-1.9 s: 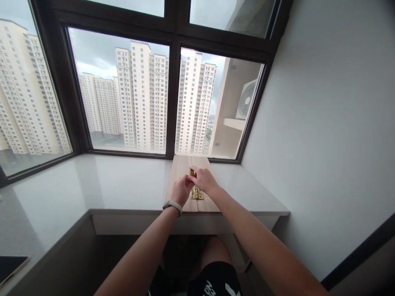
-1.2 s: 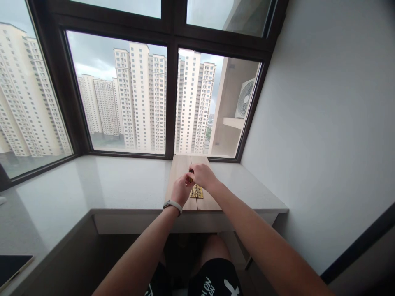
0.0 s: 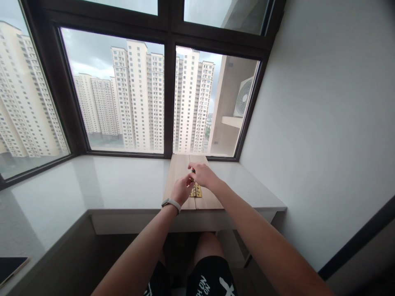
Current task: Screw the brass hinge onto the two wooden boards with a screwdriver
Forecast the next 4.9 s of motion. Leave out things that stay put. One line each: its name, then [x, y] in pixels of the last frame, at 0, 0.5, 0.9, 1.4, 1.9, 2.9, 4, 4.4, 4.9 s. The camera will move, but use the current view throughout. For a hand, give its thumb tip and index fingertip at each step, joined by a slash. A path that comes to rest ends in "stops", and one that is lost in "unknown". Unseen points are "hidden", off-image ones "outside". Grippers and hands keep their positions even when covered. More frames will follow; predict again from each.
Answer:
right hand: [190, 174]/[189, 171] [190, 169]/[195, 172] [194, 174]/[190, 173] [189, 172]/[195, 173] [193, 173]/[193, 173] [194, 172]/[194, 173] [194, 171]/[195, 172] [193, 170]/[198, 173] [196, 172]/[194, 172]

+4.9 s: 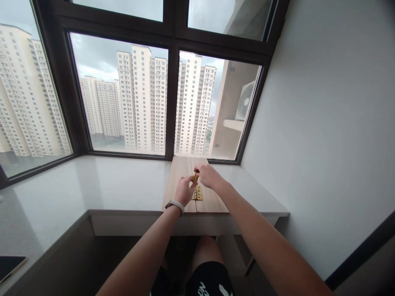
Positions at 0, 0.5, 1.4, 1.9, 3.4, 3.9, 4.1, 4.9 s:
left hand: [196, 183]/[198, 178] [187, 198]/[190, 191] [191, 201]/[191, 199] stops

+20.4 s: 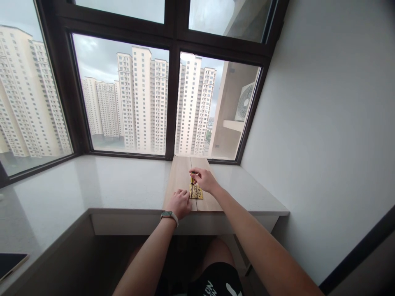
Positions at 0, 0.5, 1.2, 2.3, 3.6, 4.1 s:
right hand: [192, 175]/[188, 173] [198, 172]/[197, 171] [192, 186]/[194, 184] [200, 186]/[198, 182] [194, 184]/[194, 183] [192, 182]/[195, 179]

